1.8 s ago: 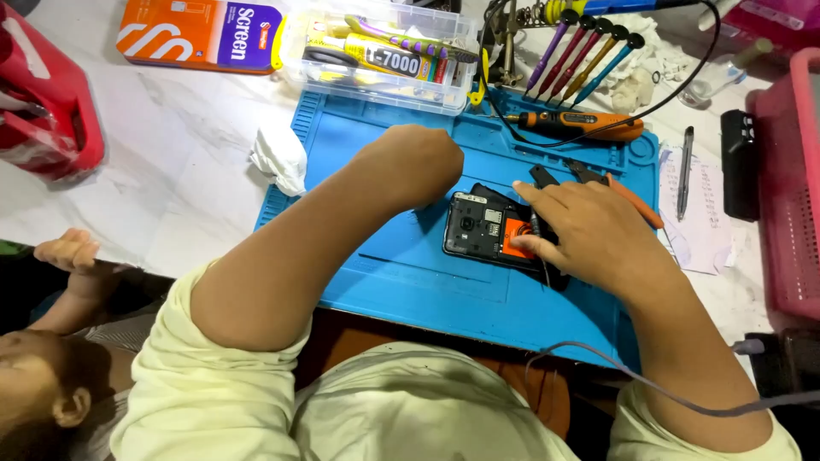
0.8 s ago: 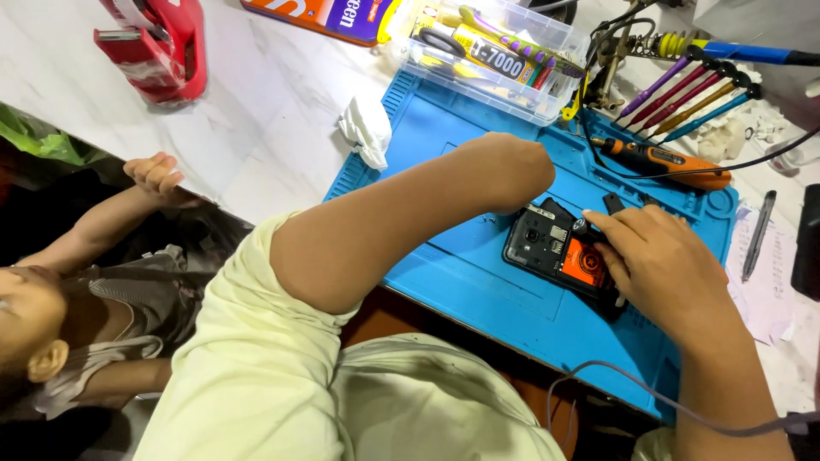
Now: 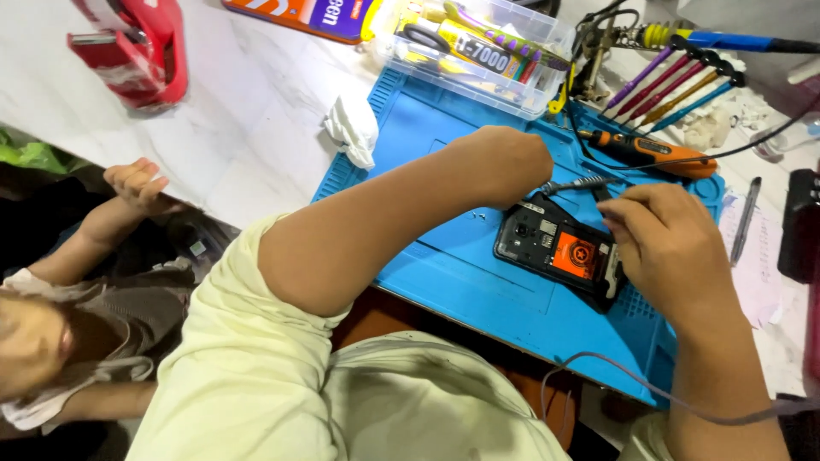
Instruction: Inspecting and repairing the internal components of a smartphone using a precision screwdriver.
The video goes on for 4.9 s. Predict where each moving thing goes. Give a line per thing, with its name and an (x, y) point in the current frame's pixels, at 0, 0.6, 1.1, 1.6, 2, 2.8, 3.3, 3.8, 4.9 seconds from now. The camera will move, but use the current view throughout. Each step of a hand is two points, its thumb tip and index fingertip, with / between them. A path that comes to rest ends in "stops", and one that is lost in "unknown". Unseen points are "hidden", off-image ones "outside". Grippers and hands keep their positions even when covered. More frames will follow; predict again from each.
dark grey precision screwdriver: (583, 184) (582, 182) (561, 185) (570, 193) (777, 174) (774, 242) (785, 245) (776, 241) (765, 224)
left hand: (495, 175)/(502, 187) (504, 179)/(496, 187) (516, 192)/(498, 190) (513, 193)/(494, 191) (508, 184)/(509, 190) (655, 177)/(660, 176) (654, 181)/(656, 181) (652, 179)/(652, 182) (638, 179)/(640, 176)
right hand: (609, 214)/(607, 206) (599, 216)/(586, 196) (571, 215)/(567, 179) (601, 200)/(581, 181) (740, 181)/(746, 158) (749, 244)/outside (758, 236)/outside (756, 232)/outside (734, 212)/outside

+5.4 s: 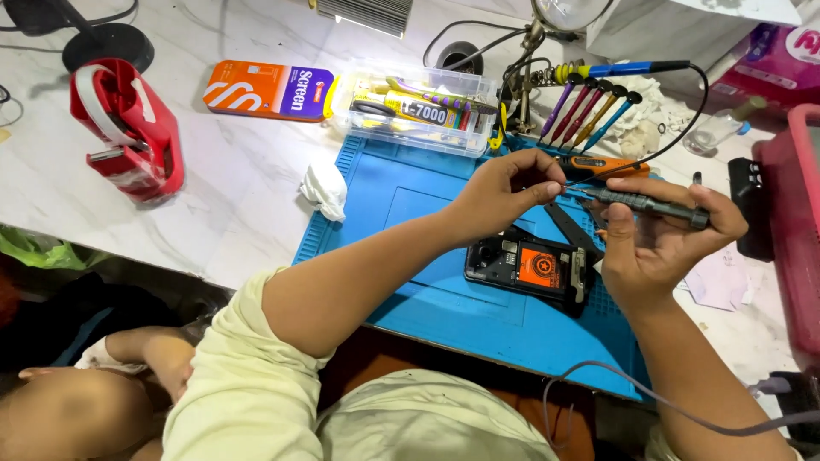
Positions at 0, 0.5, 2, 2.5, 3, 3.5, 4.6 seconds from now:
dark grey precision screwdriver: (643, 204) (638, 204) (534, 251) (520, 255) (730, 200) (602, 212) (561, 222)
left hand: (558, 188)/(559, 186) (550, 155)/(554, 159) (480, 246)/(484, 222) stops
right hand: (619, 200)/(685, 197) (613, 203)/(671, 185) (522, 260)/(537, 225) (506, 264)/(517, 230) (705, 191)/outside (574, 221)/(622, 173) (544, 228)/(570, 181)

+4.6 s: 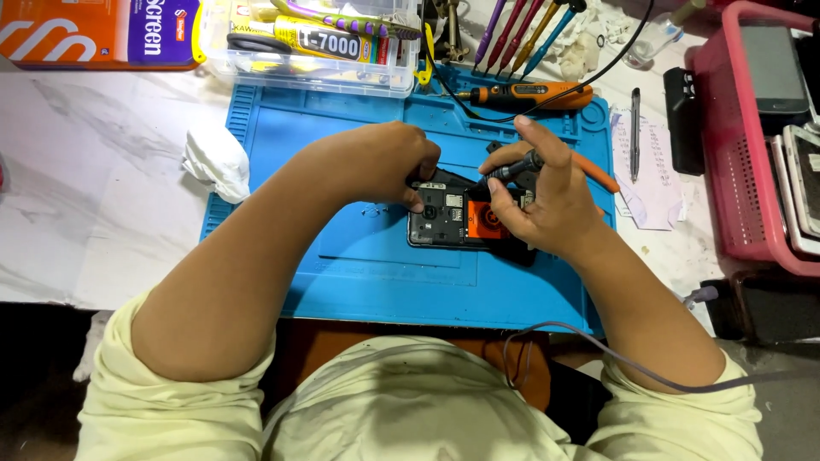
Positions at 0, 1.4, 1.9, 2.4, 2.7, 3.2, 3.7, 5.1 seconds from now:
dark grey precision screwdriver: (510, 170) (491, 179) (497, 183) (508, 181) (514, 183) (506, 187) (507, 181) (571, 177)
opened black smartphone with orange battery: (469, 218) (469, 221) (474, 224) (481, 231) stops
left hand: (419, 208)/(419, 179) (411, 203)/(418, 181) (408, 201)/(418, 180) (399, 197)/(404, 183) (391, 195)/(397, 191) (380, 181)/(385, 190) (374, 159)/(379, 169) (504, 138)/(522, 139)
right hand: (492, 177)/(517, 121) (484, 188)/(474, 152) (480, 194)/(482, 162) (484, 196)/(492, 160) (494, 196)/(497, 162) (493, 210)/(495, 173) (495, 204)/(500, 155) (547, 190)/(622, 197)

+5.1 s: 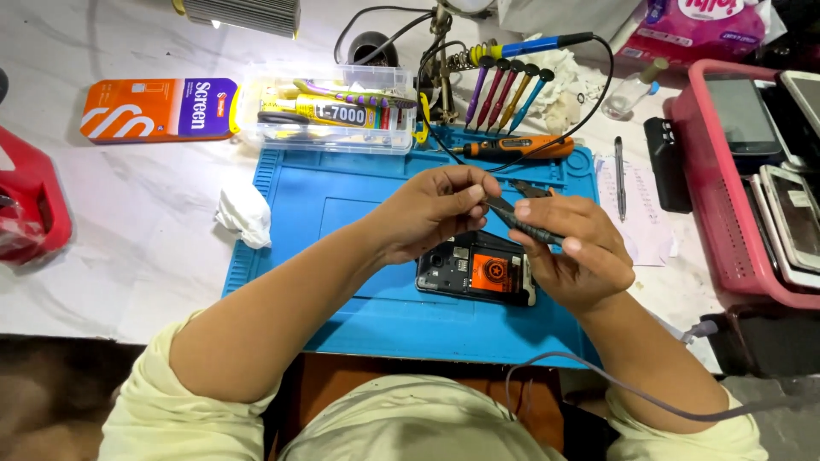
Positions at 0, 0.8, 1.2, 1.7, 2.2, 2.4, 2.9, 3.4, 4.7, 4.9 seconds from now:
dark grey precision screwdriver: (528, 225) (528, 217) (542, 212) (536, 215) (540, 213) (542, 217) (545, 222) (540, 220) stops
left hand: (481, 192)/(498, 192) (478, 191)/(489, 195) (469, 180)/(479, 182) (469, 183)/(480, 183) (485, 207)/(488, 202) (486, 208)/(490, 205) (487, 205)/(491, 205) (483, 206)/(486, 209) (486, 219)/(494, 212) (486, 214)/(496, 199)
right hand: (513, 236)/(565, 241) (508, 217)/(554, 217) (521, 210)/(570, 209) (510, 216)/(557, 214) (515, 212)/(572, 209) (515, 214)/(572, 211) (519, 219)/(586, 223) (517, 221)/(578, 223) (510, 223)/(568, 225) (516, 219)/(575, 218)

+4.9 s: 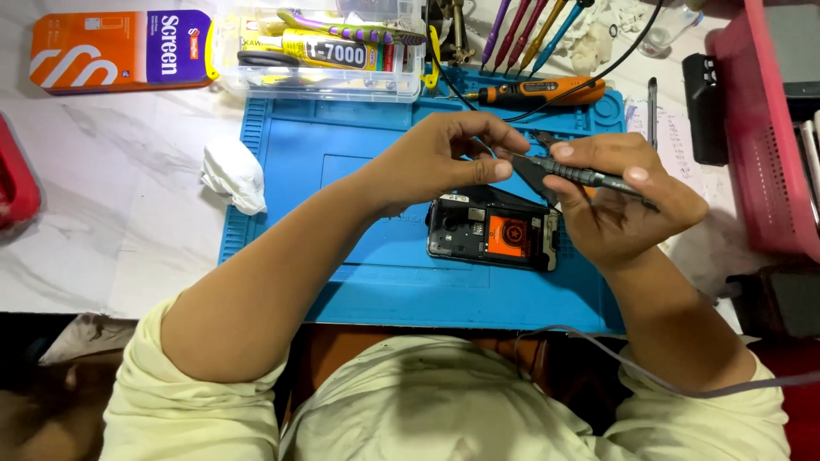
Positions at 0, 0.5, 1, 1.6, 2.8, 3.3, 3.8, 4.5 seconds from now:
dark grey precision screwdriver: (586, 177) (577, 174) (582, 174) (582, 178) (582, 176) (574, 171) (559, 172) (518, 211)
left hand: (513, 171)/(523, 152) (499, 143)/(515, 139) (501, 156)/(513, 156) (507, 164)/(508, 162) (506, 163)/(504, 163) (499, 168)/(496, 166) (489, 171)/(499, 159) (450, 200)/(453, 195)
right hand: (553, 177)/(637, 177) (548, 177)/(623, 172) (551, 179)/(631, 175) (548, 180)/(633, 178) (552, 178)/(634, 171) (536, 178)/(607, 150) (520, 185)/(570, 149) (498, 231)/(513, 182)

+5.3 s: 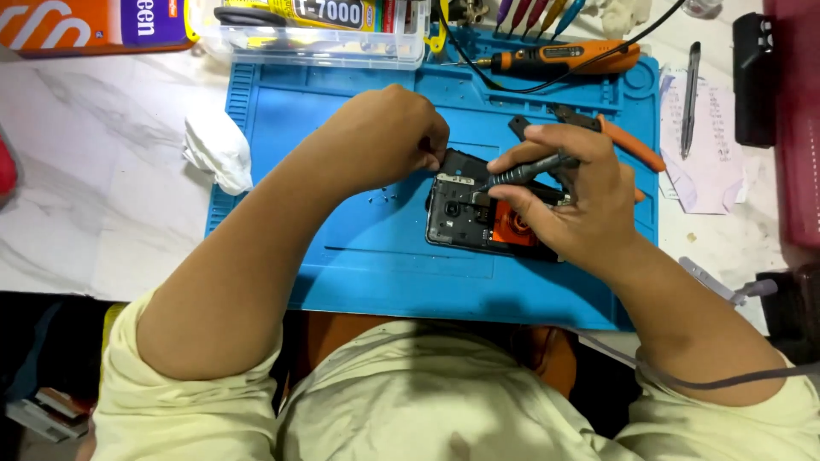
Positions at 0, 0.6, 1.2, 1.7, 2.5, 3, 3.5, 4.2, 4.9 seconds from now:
dark grey precision screwdriver: (525, 172) (501, 178) (523, 180) (514, 181) (487, 175) (456, 186) (464, 174) (458, 188) (466, 185)
opened black smartphone with orange battery: (493, 218) (488, 217) (501, 221) (504, 214) (477, 211) (476, 218) stops
left hand: (427, 158)/(433, 165) (435, 181)/(432, 171) (435, 185)/(426, 176) (435, 183)/(425, 176) (436, 181)/(422, 171) (434, 180)/(423, 172) (345, 165)/(360, 150) (353, 176)/(350, 176) (333, 163)/(357, 169)
right hand: (490, 191)/(533, 139) (470, 194)/(508, 147) (488, 194)/(522, 151) (479, 195)/(515, 151) (460, 192)/(492, 140) (450, 195)/(465, 162) (461, 190)/(477, 138) (441, 204)/(470, 165) (441, 204)/(472, 162)

